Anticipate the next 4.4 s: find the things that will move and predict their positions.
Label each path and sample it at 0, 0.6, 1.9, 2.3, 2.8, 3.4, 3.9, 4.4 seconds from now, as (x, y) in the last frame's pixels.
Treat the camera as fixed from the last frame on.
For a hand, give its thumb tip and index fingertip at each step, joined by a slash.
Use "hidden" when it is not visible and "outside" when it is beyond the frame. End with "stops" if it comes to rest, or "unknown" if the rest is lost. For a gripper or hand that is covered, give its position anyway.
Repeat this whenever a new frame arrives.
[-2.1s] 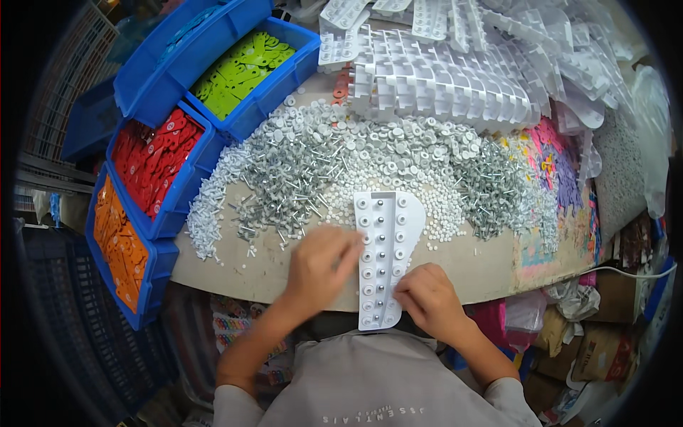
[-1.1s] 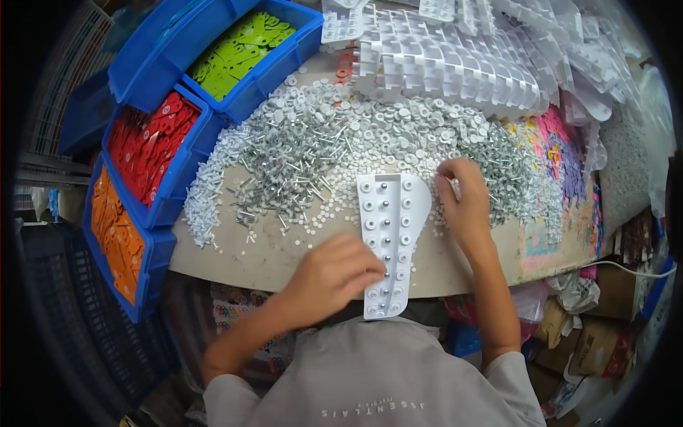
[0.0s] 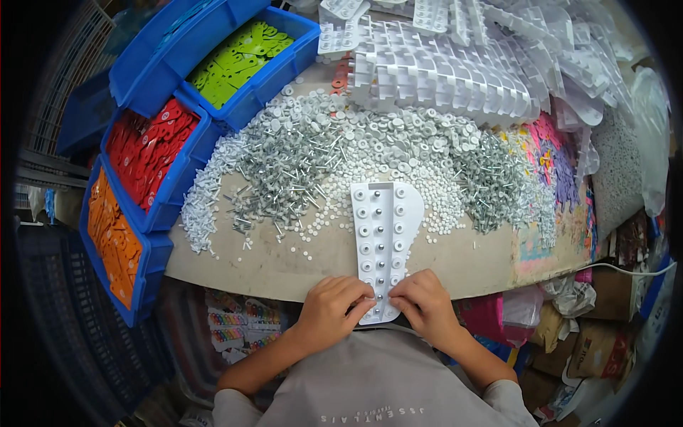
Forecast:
left hand: (372, 304)/(368, 301) (371, 308)/(369, 298) (372, 307)/(369, 297) (357, 254)/(353, 245) (394, 174)/(390, 169) (370, 196)/(368, 186) (370, 320)/(370, 314) (372, 317)/(371, 312)
right hand: (394, 301)/(396, 296) (390, 302)/(396, 294) (399, 298)/(402, 293) (447, 217)/(447, 211) (432, 180)/(434, 174) (452, 221)/(452, 217) (403, 314)/(401, 309) (398, 313)/(398, 306)

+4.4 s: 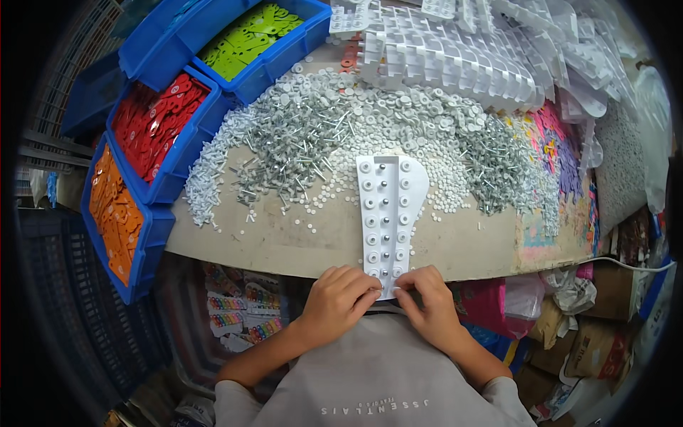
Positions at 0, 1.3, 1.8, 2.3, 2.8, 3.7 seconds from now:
white plastic xylophone base: (387, 224) (405, 186) (390, 216) stops
orange xylophone bar: hidden hidden hidden hidden (194, 197) (325, 173)
red xylophone bar: hidden hidden hidden hidden (296, 124) (390, 168)
left hand: (375, 296)/(374, 290) (380, 287)/(371, 259) (132, 227)/(130, 226) (142, 206)/(140, 217) (194, 213)/(187, 214) (331, 171)/(325, 172)
right hand: (401, 293)/(401, 286) (325, 203)/(313, 195) (170, 170)/(174, 154) (178, 159)/(175, 143) (292, 131)/(288, 80) (398, 167)/(404, 164)

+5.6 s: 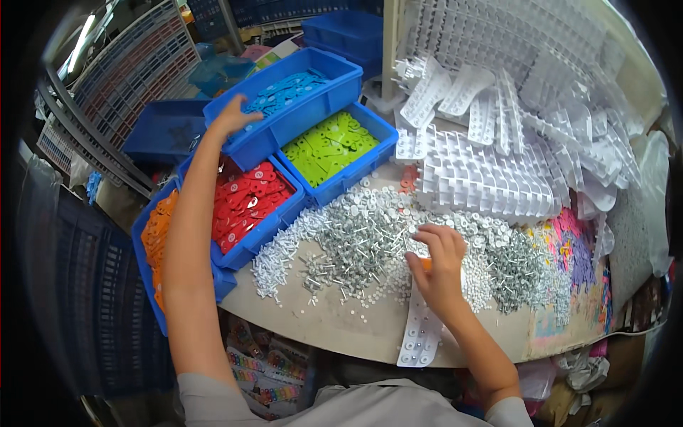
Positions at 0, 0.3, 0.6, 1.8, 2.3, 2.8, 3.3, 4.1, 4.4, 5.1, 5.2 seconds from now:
orange xylophone bar: (425, 264) (439, 264) stops
blue xylophone bar: hidden hidden hidden (420, 262) (410, 273) (420, 285) (436, 291) stops
green xylophone bar: hidden hidden hidden (469, 296) (444, 299) (430, 305) stops
salmon xylophone bar: hidden hidden hidden hidden hidden hidden hidden hidden hidden (408, 270) (413, 290)
left hand: (255, 113)/(248, 100) (271, 124)/(272, 120) (281, 120)/(279, 122) (404, 272)/(406, 255) (401, 284)/(400, 276) (411, 284)/(410, 281) (426, 293)/(422, 290) (399, 180)/(394, 178) (405, 178)/(390, 177) (406, 269)/(400, 266) (406, 292)/(402, 289)
right hand: (410, 257)/(416, 239) (352, 160)/(352, 137) (351, 146)/(350, 139) (466, 302)/(472, 278) (446, 303)/(451, 300) (435, 307)/(444, 302) (435, 306)/(455, 286) (435, 310)/(448, 299) (450, 314)/(459, 308) (550, 262)/(549, 261) (547, 265)/(548, 264)

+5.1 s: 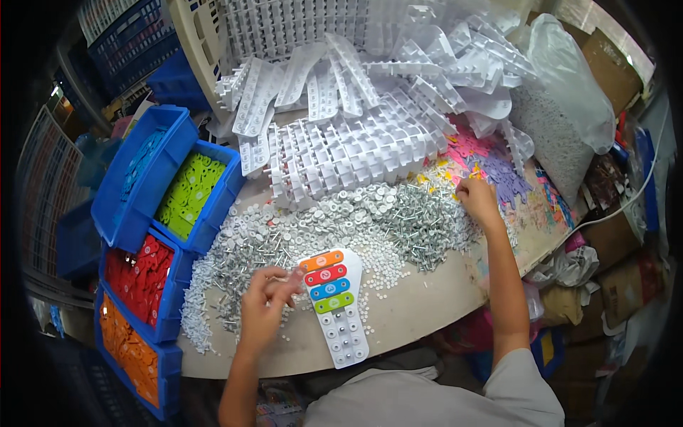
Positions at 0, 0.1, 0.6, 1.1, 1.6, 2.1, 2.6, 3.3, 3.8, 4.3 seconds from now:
salmon xylophone bar: (292, 282) (307, 297) (331, 310) (343, 315) stops
yellow xylophone bar: hidden hidden hidden hidden (378, 294) (340, 339) (343, 351) (342, 328) stops
left hand: (289, 281)/(284, 280) (303, 302)/(299, 300) (326, 314)/(324, 312) (340, 316)/(333, 315) (333, 316)/(324, 311) (336, 338)/(336, 329) (353, 352)/(334, 329) (337, 331)/(316, 310) (298, 329)/(293, 319) (302, 326)/(303, 323)
right hand: (461, 193)/(460, 192) (460, 197)/(460, 196) (464, 199)/(460, 191) (467, 191)/(469, 187) (400, 286)/(395, 283) (365, 345)/(363, 336) (355, 354)/(350, 342) (361, 321)/(371, 313) (471, 193)/(468, 188) (462, 178)/(463, 174)

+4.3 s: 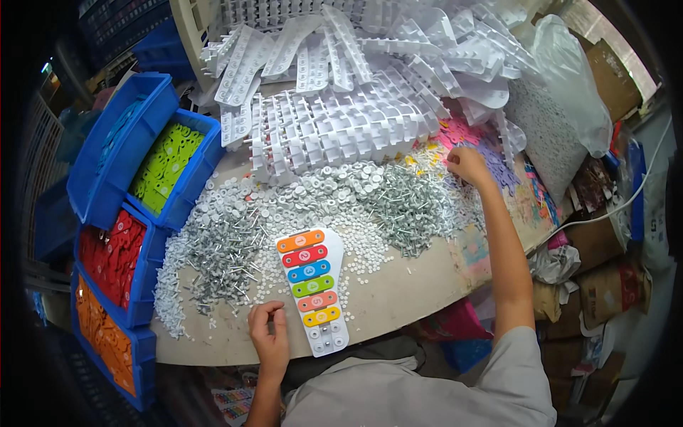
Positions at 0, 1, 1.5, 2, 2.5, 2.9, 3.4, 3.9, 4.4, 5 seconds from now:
pink xylophone bar: hidden (397, 258) (324, 348) (322, 335) (325, 331) (325, 322) stops
purple xylophone bar: hidden hidden hidden hidden hidden hidden hidden (347, 319) (329, 346) (333, 332)
left hand: (279, 310)/(279, 307) (292, 326)/(292, 316) (323, 344)/(312, 327) (319, 334)/(306, 325) (318, 336)/(298, 315) (331, 355)/(306, 328) (326, 346)/(300, 319) (317, 338)/(309, 333) (331, 351)/(323, 351) (329, 332)/(316, 329)
right hand: (449, 165)/(451, 161) (413, 255)/(414, 250) (349, 341)/(342, 330) (342, 333)/(345, 328) (342, 320)/(357, 314) (482, 196)/(484, 191) (508, 194)/(510, 197) (370, 317)/(364, 311) (343, 343)/(345, 335) (347, 327)/(360, 320)

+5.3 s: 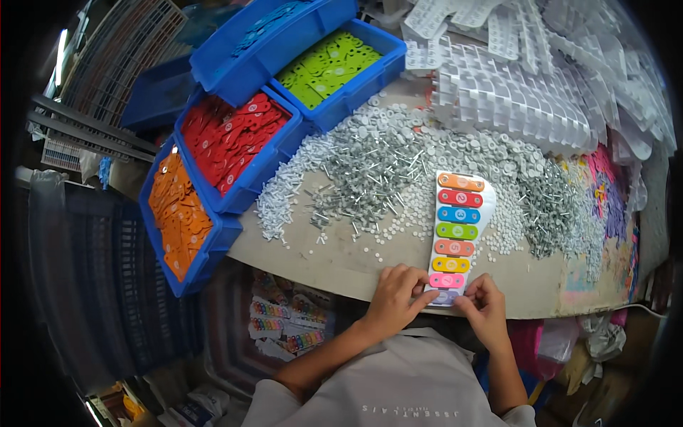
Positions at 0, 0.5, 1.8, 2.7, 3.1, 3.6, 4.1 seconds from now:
left hand: (430, 289)/(420, 280) (279, 238)/(273, 240) (443, 173)/(446, 174) (456, 178)/(443, 179) (416, 187)/(406, 177) (302, 189)/(300, 186) (334, 197)/(332, 194)
right hand: (458, 297)/(472, 297) (476, 284)/(478, 290) (490, 182)/(496, 179) (477, 186)/(484, 197) (562, 202)/(562, 206) (583, 250)/(587, 243) (583, 245)/(584, 244)

